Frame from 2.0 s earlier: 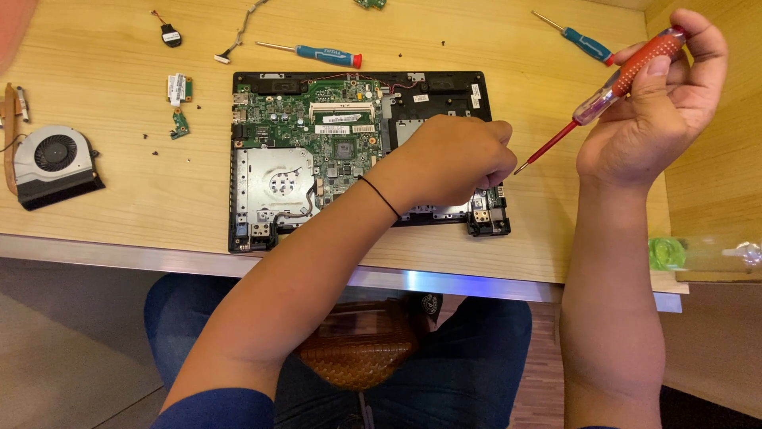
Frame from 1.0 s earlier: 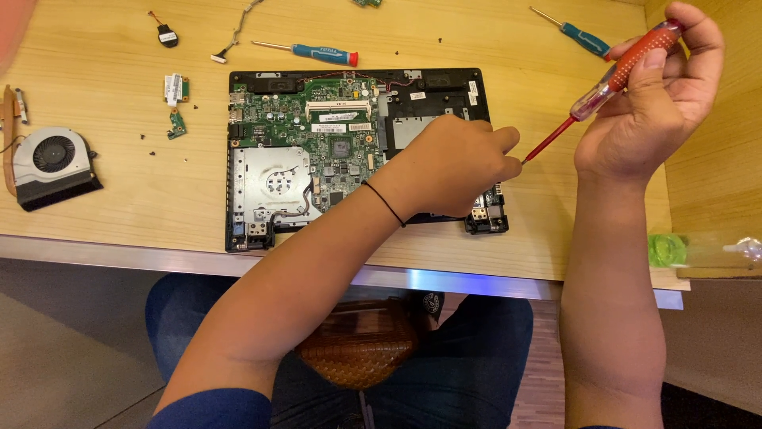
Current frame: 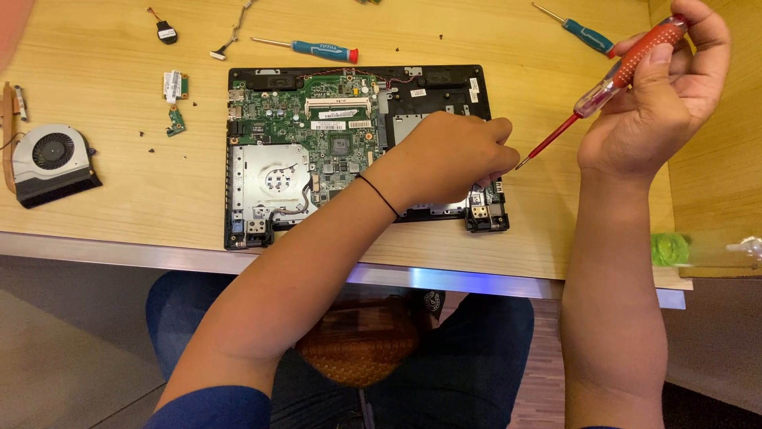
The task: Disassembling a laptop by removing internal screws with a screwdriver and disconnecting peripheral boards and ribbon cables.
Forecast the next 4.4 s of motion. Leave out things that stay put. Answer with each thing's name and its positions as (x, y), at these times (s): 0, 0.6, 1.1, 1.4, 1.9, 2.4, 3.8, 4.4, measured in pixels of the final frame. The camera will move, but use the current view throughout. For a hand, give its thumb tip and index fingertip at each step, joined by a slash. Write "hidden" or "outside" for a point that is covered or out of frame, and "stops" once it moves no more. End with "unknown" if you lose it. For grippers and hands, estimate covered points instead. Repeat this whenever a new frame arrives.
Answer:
red-handled screwdriver: (605, 91) (604, 92) (589, 90) (586, 91) (599, 90) (596, 100) (557, 123) (558, 122)
long green circuit board: (492, 189) (492, 189) (492, 189) (492, 189) (492, 189) (492, 189) (496, 169) (440, 62)
left hand: (462, 163)/(484, 180) (466, 144)/(477, 144) (395, 40)/(384, 51) (394, 38)/(384, 53) (464, 115)/(471, 96) (473, 188)/(493, 134) (476, 187)/(510, 141) (408, 29)/(420, 15)
right hand: (654, 35)/(682, 14) (654, 34)/(680, 11) (630, 41)/(654, 11) (626, 41)/(650, 10) (640, 33)/(656, 6) (629, 33)/(633, 11) (550, 63)/(543, 52) (552, 63)/(546, 51)

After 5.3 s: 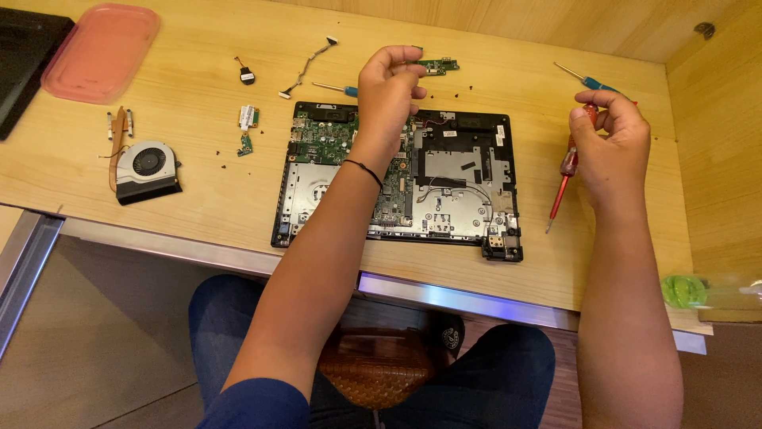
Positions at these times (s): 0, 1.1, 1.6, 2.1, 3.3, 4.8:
red-handled screwdriver: (571, 161) (582, 145) (580, 142) (564, 142) (564, 122) (425, 153)
thin antenna wires: (462, 187) (501, 189) (474, 178) (458, 170) (450, 183) hidden
left hand: (406, 80)/(419, 55) (496, 173)/(498, 171) (451, 139)/(449, 137) (409, 141)/(432, 151) (379, 148)/(378, 146) (407, 173)/(410, 166)
right hand: (578, 112)/(577, 102) (612, 98)/(611, 88) (612, 104)/(614, 95) (587, 118)/(584, 105) (556, 100)/(589, 78) (429, 157)/(446, 97)

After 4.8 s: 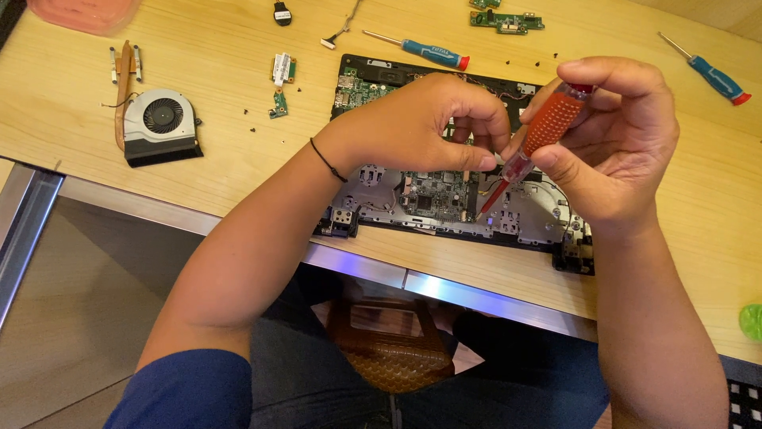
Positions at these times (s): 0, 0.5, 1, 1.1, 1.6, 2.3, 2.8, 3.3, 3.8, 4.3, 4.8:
red-handled screwdriver: (532, 149) (543, 171) (546, 177) (540, 175) (535, 172) (534, 165) (533, 168) (527, 162) (527, 150) (537, 155) (538, 150)
left hand: (493, 167)/(498, 160) (513, 197)/(514, 203) (518, 205)/(525, 199) (516, 209)/(511, 190) (519, 197)/(527, 186) (526, 218)/(522, 184) (522, 197)/(525, 181) (525, 213)/(506, 167) (529, 201)/(521, 174) (527, 183)/(507, 179) (509, 198)/(505, 172)
right hand: (538, 155)/(577, 76) (563, 180)/(606, 114) (598, 176)/(580, 135) (575, 192)/(584, 133) (565, 173)/(561, 152) (548, 180)/(561, 138) (574, 160)/(566, 139) (565, 175)/(564, 129) (526, 160)/(550, 100) (539, 153)/(563, 100) (535, 152)/(575, 93)

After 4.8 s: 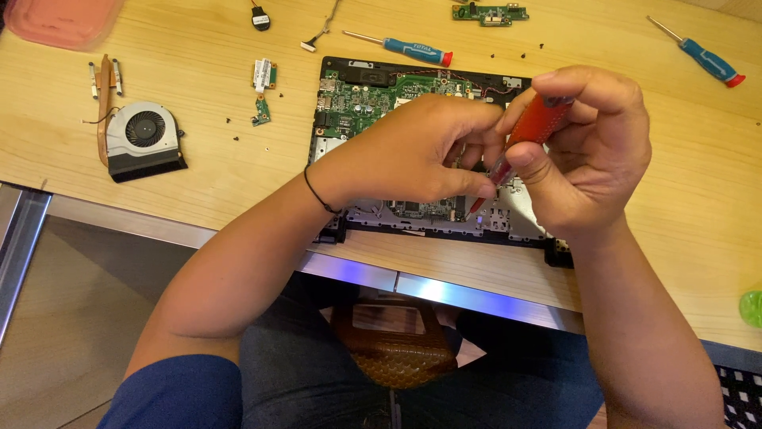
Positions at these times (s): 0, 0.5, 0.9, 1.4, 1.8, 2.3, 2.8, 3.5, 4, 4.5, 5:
red-handled screwdriver: (518, 149) (593, 104) (609, 93) (612, 88) (610, 89) (602, 90) (566, 106) (473, 162) (430, 176) (408, 173) (404, 166)
left hand: (494, 197)/(487, 172) (462, 212)/(462, 223) (459, 210)/(454, 222) (446, 207)/(449, 218) (438, 211)/(451, 216) (366, 17)/(368, 19) (356, 4)/(356, 1) (449, 134)/(458, 130) (415, 176)/(436, 159) (409, 191)/(421, 185) (393, 202)/(402, 177)
right hand: (514, 151)/(552, 89) (618, 68)/(663, 13) (642, 42)/outside (653, 29)/outside (654, 30)/outside (638, 32)/outside (603, 48)/(656, 1) (473, 180)/(532, 102) (451, 179)/(460, 138) (412, 159)/(397, 142) (387, 177)/(404, 110)

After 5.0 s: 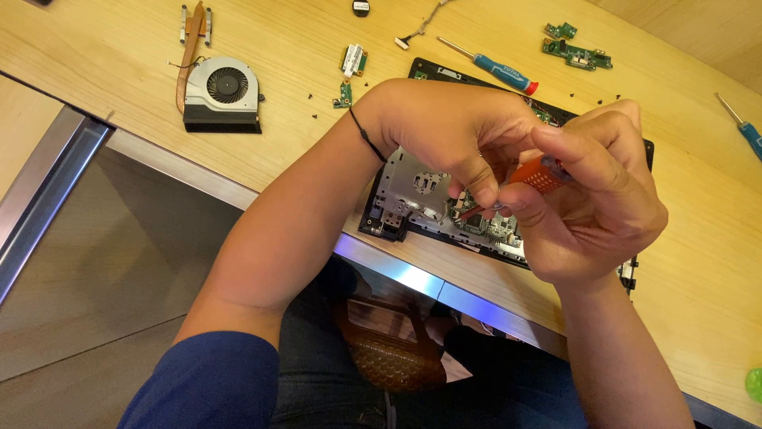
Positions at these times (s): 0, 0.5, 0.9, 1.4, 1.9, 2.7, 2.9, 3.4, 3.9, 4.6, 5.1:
red-handled screwdriver: (519, 187) (512, 198) (519, 204) (526, 180) (523, 185) (519, 182) (525, 187) (528, 185) (532, 194) (538, 186) (553, 177)
left hand: (496, 218)/(503, 196) (490, 227)/(504, 218) (493, 212)/(511, 213) (506, 239)/(508, 189) (504, 225)/(526, 193) (495, 228)/(504, 161) (497, 211)/(506, 210) (500, 226)/(525, 185) (506, 215)/(533, 216) (506, 231)/(543, 201) (506, 214)/(527, 185)
right hand: (503, 194)/(544, 135) (513, 214)/(522, 179) (541, 215)/(538, 174) (527, 191)/(568, 149) (555, 187)/(574, 156) (522, 187)/(563, 128) (559, 188)/(565, 146) (543, 201)/(566, 149) (554, 203)/(571, 155) (554, 195)/(578, 135) (561, 180)/(609, 132)

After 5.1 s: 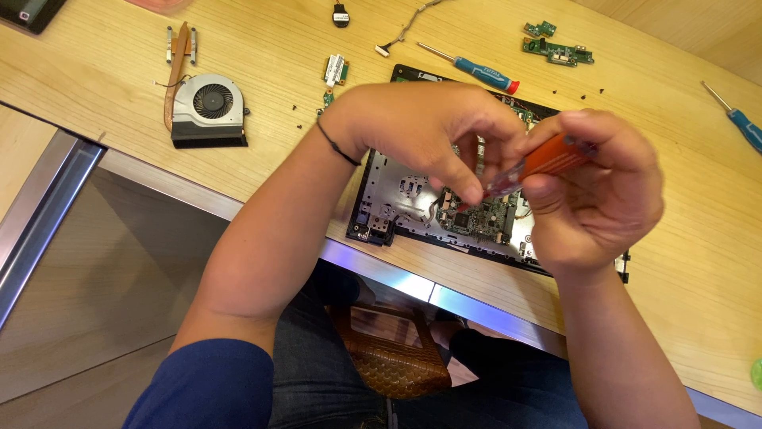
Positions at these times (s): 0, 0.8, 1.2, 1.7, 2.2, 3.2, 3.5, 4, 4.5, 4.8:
red-handled screwdriver: (524, 173) (588, 142) (585, 142) (593, 141) (606, 127) (659, 123) (645, 122) (564, 137) (619, 119) (604, 120)
left hand: (482, 212)/(502, 182) (434, 211)/(436, 223) (431, 213)/(434, 223) (431, 202)/(442, 221) (437, 71)/(447, 72) (474, 47)/(485, 46) (463, 41)/(482, 39) (468, 118)/(475, 105) (472, 121)/(476, 106) (473, 131)/(476, 121)
right hand: (530, 175)/(572, 124) (625, 121)/(687, 70) (627, 118)/(682, 65) (635, 114)/(692, 62) (651, 94)/(700, 54) (734, 85)/outside (717, 81)/(761, 53) (589, 122)/(662, 64) (663, 83)/(729, 41) (644, 84)/(703, 43)

